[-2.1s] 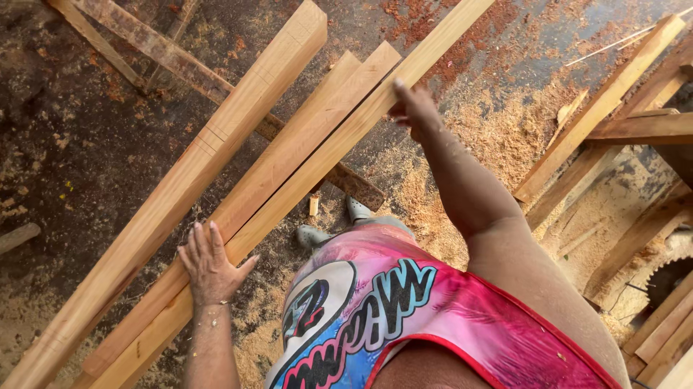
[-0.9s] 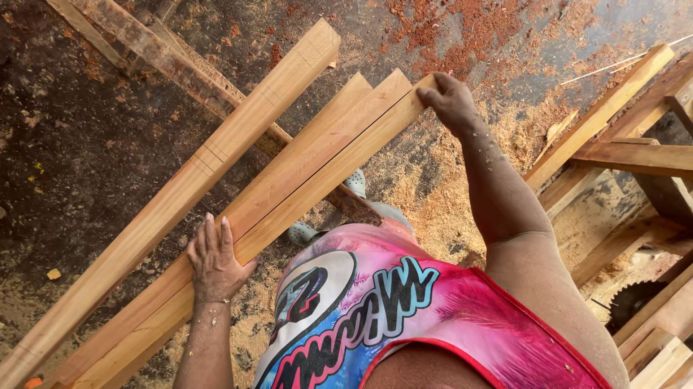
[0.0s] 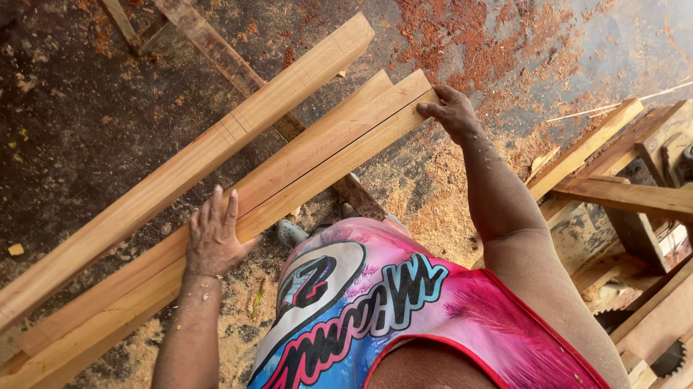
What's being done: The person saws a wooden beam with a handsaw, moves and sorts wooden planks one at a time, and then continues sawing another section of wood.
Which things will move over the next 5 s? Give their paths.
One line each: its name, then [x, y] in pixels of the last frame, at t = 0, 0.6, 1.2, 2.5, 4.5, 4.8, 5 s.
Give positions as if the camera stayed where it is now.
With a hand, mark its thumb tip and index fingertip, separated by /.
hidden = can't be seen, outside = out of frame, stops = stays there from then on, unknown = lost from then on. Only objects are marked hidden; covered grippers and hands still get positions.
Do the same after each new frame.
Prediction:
long yellowish wooden plank: [227, 238] [166, 281] [196, 256] [203, 248] [166, 215] [152, 233] [139, 242]
short reddish wooden plank: [238, 200] [264, 189] [388, 95] [373, 109] hidden hidden hidden
left hand: [259, 243]/[231, 190] [248, 248]/[208, 203] [310, 204]/[278, 153] [229, 221]/[214, 228] [234, 138]/[221, 144] [243, 142]/[230, 148] [248, 143]/[234, 148]
right hand: [421, 104]/[425, 89] [269, 232]/[221, 194] [429, 122]/[389, 77] [327, 191]/[294, 142] unknown

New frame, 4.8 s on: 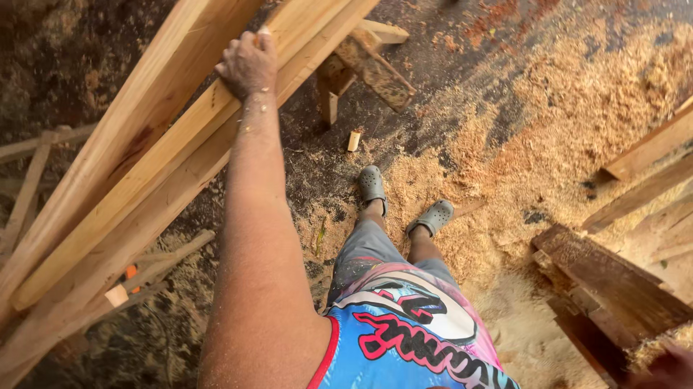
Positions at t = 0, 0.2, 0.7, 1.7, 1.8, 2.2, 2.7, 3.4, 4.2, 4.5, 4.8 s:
handsaw: hidden [518, 145] [373, 121] [369, 148] [373, 154] [373, 147] [371, 102] [340, 70] [298, 57] [327, 91] [342, 108]
long yellowish wooden plank: [189, 128] [181, 135] [182, 139] [186, 134] [185, 132] [192, 129] [263, 69] [263, 69] [202, 136] [202, 130] [206, 134]
thick wooden beam with a dark knot: [135, 113] [135, 113] [135, 113] [135, 113] [135, 113] [135, 113] [157, 56] [123, 90] [110, 110] stops
left hand: [264, 31]/[257, 44] [268, 31]/[260, 44] [269, 31]/[258, 37] [273, 28]/[266, 45] [273, 26]/[266, 43] [276, 30]/[268, 41] [221, 49]/[177, 28] [181, 33]/[163, 25] [287, 36]/[272, 37] [281, 32]/[274, 38] [286, 36]/[273, 39]

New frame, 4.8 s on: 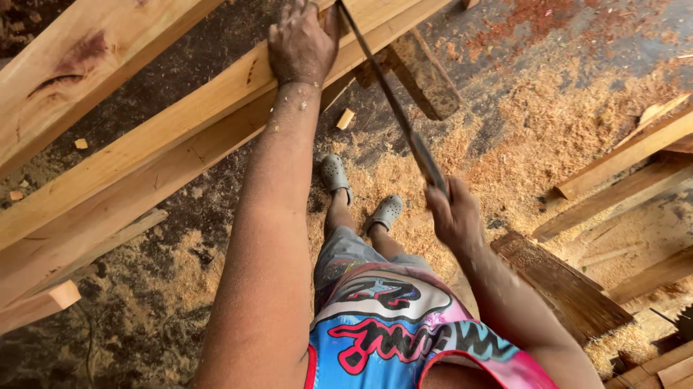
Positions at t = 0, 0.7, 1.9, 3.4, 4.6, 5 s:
handsaw: [393, 103] [368, 40] [374, 32] [400, 114] [404, 121] [376, 43]
long yellowish wooden plank: [206, 103] [207, 104] [214, 101] [210, 98] [208, 99] [210, 88]
left hand: [333, 5]/[309, 3] [321, 16]/[316, 15] [329, 7]/[321, 7] [326, 3]/[318, 14] [324, 1]/[317, 8] outside/[322, 6]
right hand: [428, 184]/[430, 186] [398, 120]/[404, 126] [408, 122]/[411, 131] [438, 212]/[441, 210] [442, 219]/[446, 213] [407, 138]/[411, 139]

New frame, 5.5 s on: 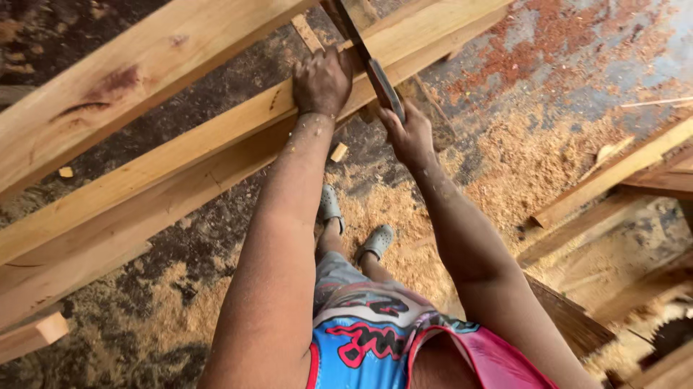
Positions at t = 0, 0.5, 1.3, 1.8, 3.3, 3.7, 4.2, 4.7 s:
handsaw: [360, 45] [364, 54] [405, 151] [393, 122] [386, 82] [413, 159] [410, 153] [403, 138]
long yellowish wooden plank: [227, 128] [233, 133] [240, 134] stops
left hand: [346, 50]/[334, 50] [347, 58]/[338, 60] [353, 72]/[344, 77] [354, 72]/[346, 78] [354, 65]/[345, 67] [352, 61]/[342, 63] [350, 58]/[340, 58] [351, 65]/[341, 64]
right hand: [391, 121]/[394, 122] [392, 124]/[394, 128] [439, 243]/[441, 240] [421, 200]/[423, 201] [409, 160]/[409, 159] [444, 240]/[446, 236] [443, 238]/[445, 235] [436, 223]/[436, 219]

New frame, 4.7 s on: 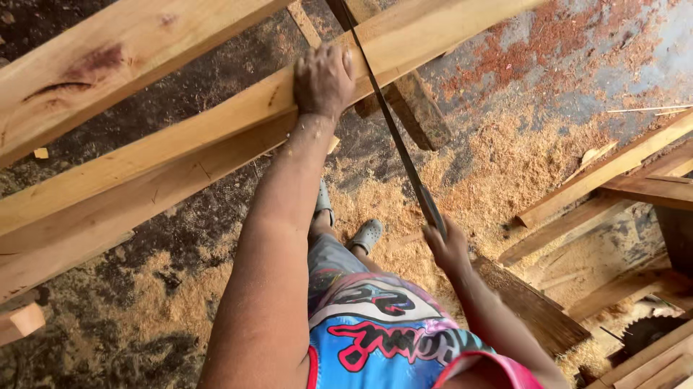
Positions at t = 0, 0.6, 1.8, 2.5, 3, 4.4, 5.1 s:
handsaw: [394, 130] [400, 143] [408, 155] [390, 106] [409, 154] [375, 62] [392, 119]
left hand: [345, 51]/[333, 48] [350, 55]/[339, 57] stops
right hand: [423, 218]/[424, 213] [424, 232]/[426, 227] [435, 241]/[435, 238] [423, 196]/[426, 198] [431, 230]/[431, 227] [393, 157]/[400, 157] [415, 210]/[419, 208]

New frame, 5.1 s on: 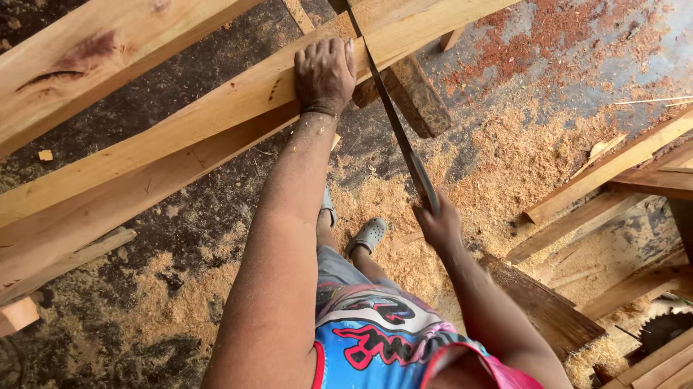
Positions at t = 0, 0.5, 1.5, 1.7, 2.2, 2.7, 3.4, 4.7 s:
handsaw: [390, 108] [385, 87] [381, 66] [402, 132] [388, 97] [387, 72] [406, 132] [393, 107]
right hand: [415, 201]/[419, 200] [404, 173]/[410, 167] [400, 143]/[405, 136] [424, 219]/[429, 212] [414, 189]/[418, 176] [403, 160]/[408, 151] [426, 221]/[433, 207] [420, 189]/[424, 176]

